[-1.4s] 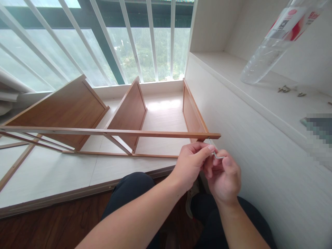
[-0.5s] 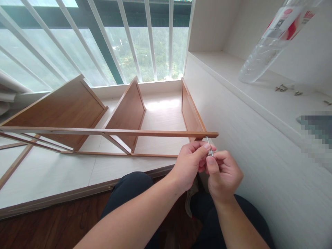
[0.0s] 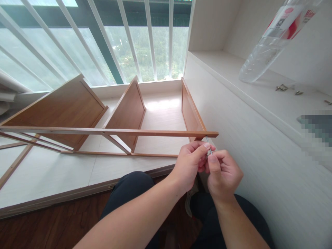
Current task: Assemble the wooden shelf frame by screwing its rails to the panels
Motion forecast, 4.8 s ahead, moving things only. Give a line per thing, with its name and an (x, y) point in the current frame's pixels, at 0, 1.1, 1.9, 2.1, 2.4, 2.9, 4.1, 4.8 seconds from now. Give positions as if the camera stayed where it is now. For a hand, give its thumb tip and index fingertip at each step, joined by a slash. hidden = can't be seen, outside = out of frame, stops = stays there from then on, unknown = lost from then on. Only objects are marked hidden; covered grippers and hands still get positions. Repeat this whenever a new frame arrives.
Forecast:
right hand: (209, 156)/(208, 164) (217, 154)/(209, 165) (224, 159)/(215, 170) (217, 161)/(211, 170) (213, 159)/(212, 166) (211, 158)/(210, 163) (217, 156)/(209, 163) (214, 155)/(208, 160)

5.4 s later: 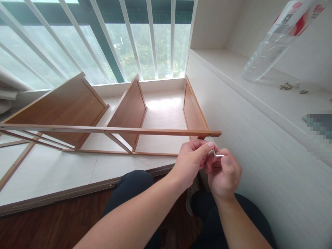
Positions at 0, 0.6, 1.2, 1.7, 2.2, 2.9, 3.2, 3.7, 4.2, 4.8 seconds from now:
right hand: (223, 157)/(212, 164) (213, 155)/(212, 161) (219, 152)/(210, 161) (217, 151)/(211, 163) (219, 156)/(212, 164) (208, 154)/(212, 160) (205, 153)/(212, 160) (214, 153)/(209, 164) (220, 152)/(209, 168) (219, 151)/(211, 166)

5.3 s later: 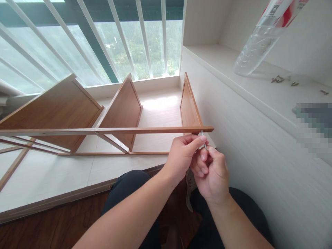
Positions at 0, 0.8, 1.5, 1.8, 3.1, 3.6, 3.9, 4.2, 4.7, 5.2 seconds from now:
wooden shelf frame with three panels: (119, 122) (110, 123) (103, 125) (102, 125) (106, 123) (107, 123) stops
left hand: (208, 136)/(209, 146) (209, 138)/(209, 146) (205, 140)/(207, 148) (204, 141)/(205, 148) (204, 140)/(203, 147) (202, 139)/(203, 148) stops
right hand: (210, 146)/(205, 162) (203, 144)/(209, 163) (205, 145)/(212, 161) (206, 144)/(210, 162) (206, 142)/(209, 160) (203, 145)/(205, 160) (203, 145)/(205, 160) (204, 144)/(208, 162) (205, 147)/(205, 164) (205, 144)/(208, 163)

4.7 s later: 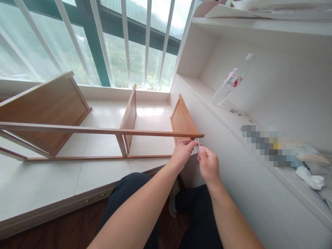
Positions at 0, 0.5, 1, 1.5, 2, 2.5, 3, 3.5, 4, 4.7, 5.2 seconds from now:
small silver hex key: (199, 143) (199, 142) (199, 142) (199, 142) (199, 142) (200, 144) (200, 144) (201, 146) (200, 170) hidden hidden
left hand: (198, 141)/(200, 146) (198, 141)/(199, 147) (198, 141)/(199, 147) (198, 141)/(199, 147) (198, 141)/(199, 147) (199, 142)/(200, 147) (200, 142)/(200, 148) (198, 141)/(200, 146) (198, 149)/(200, 154) (191, 207)/(193, 205) unknown
right hand: (201, 147)/(200, 159) (202, 144)/(202, 157) (201, 144)/(200, 156) (201, 144)/(202, 157) (201, 144)/(202, 158) (201, 146)/(202, 159) (203, 146)/(203, 159) (202, 149)/(204, 162) (202, 172)/(202, 183) (187, 184)/(191, 189) (180, 195)/(185, 197)

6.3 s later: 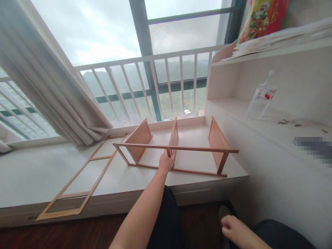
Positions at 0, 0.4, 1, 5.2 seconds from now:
left hand: (173, 154)/(171, 152) (172, 155)/(173, 156) (173, 154)/(172, 153) (228, 220)/(233, 223)
right hand: (226, 233)/(230, 231) (225, 229)/(228, 228) (226, 229)/(229, 229) (252, 149)/(257, 154)

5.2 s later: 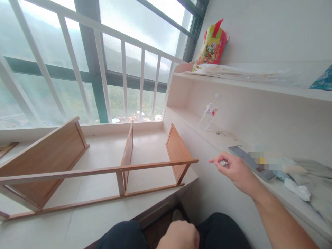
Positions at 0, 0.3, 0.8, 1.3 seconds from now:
small silver hex key: (224, 163) (209, 183) (191, 176) (187, 181)
left hand: (194, 248)/(198, 248) (176, 201)/(178, 204) (174, 188)/(175, 183) unknown
right hand: (215, 164)/(218, 167) (202, 182)/(205, 185) (187, 179)/(188, 179) (185, 183)/(186, 183)

